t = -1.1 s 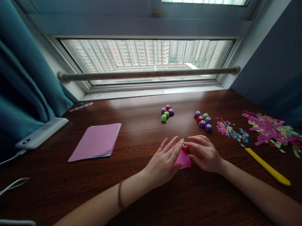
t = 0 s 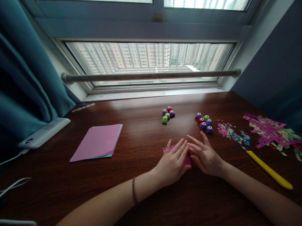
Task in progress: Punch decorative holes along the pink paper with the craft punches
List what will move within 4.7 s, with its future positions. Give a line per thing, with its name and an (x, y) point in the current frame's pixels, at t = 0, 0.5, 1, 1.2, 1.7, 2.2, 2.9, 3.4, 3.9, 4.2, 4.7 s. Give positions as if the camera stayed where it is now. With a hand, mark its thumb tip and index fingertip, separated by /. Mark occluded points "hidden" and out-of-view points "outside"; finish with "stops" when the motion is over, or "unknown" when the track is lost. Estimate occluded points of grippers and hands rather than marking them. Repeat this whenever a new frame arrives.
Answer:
small pink paper with punched holes: (186, 161) (186, 161) (186, 161) (186, 161) (186, 161) (183, 159) (183, 160) (183, 159) (178, 171) (178, 171) (182, 171)
red craft punch: hidden hidden hidden hidden (186, 150) (186, 148) (185, 148) (193, 137) (197, 131) stops
left hand: (191, 167)/(190, 148) (186, 164)/(190, 152) (184, 164)/(190, 151) (184, 164)/(190, 152) (181, 156)/(187, 143) (184, 159)/(183, 144) (185, 160)/(183, 143) (185, 161)/(183, 147) (184, 159)/(181, 153) (185, 165)/(179, 155) (185, 156)/(181, 152)
right hand: (193, 155)/(188, 146) (195, 154)/(185, 150) (194, 154)/(184, 152) (194, 155)/(185, 152) (195, 152)/(187, 143) (191, 151)/(187, 140) (191, 151)/(187, 140) (196, 140)/(197, 131) (198, 133)/(199, 126) (193, 145)/(191, 138) (188, 161)/(185, 155)

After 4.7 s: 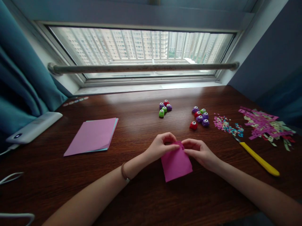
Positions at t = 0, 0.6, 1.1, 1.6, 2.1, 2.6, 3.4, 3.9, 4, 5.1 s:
small pink paper with punched holes: (176, 162) (178, 164) (178, 164) (181, 161) (179, 163) (180, 166) (181, 166) (185, 159) (183, 154) (186, 160)
left hand: (180, 148)/(177, 144) (182, 148)/(178, 145) (188, 155)/(182, 155) (186, 153)/(184, 155) (184, 153)/(182, 158) (182, 154)/(183, 159) (183, 153)/(185, 160) (186, 166)/(186, 164) (188, 174)/(193, 165) (189, 177)/(191, 153)
right hand: (183, 152)/(181, 147) (186, 151)/(184, 146) (185, 151)/(184, 147) (185, 153)/(184, 148) (183, 156)/(182, 151) (183, 157)/(182, 150) (187, 152)/(185, 146) (216, 115)/(218, 113) (217, 117)/(220, 115) (212, 118)/(210, 117)

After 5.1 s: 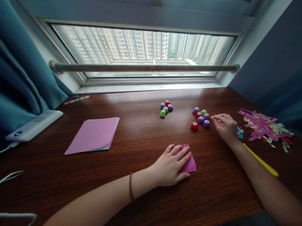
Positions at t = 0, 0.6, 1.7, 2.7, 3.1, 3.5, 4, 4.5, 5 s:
small pink paper with punched holes: (187, 161) (187, 161) (187, 161) (187, 161) (187, 161) (187, 161) (187, 161) (184, 153) (187, 155)
right hand: (213, 119)/(211, 118) (200, 127)/(194, 123) (197, 128)/(194, 121) (199, 129)/(196, 128) stops

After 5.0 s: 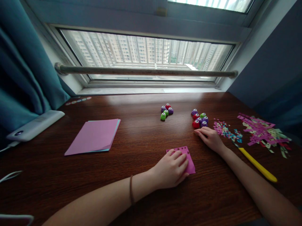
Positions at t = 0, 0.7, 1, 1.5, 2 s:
green craft punch: (163, 117) (163, 117) (163, 117) (164, 117) (186, 134)
right hand: (197, 133)/(195, 133) (171, 123)/(172, 120) (159, 118)/(169, 117) (163, 118)/(167, 118) (188, 139)/(186, 135)

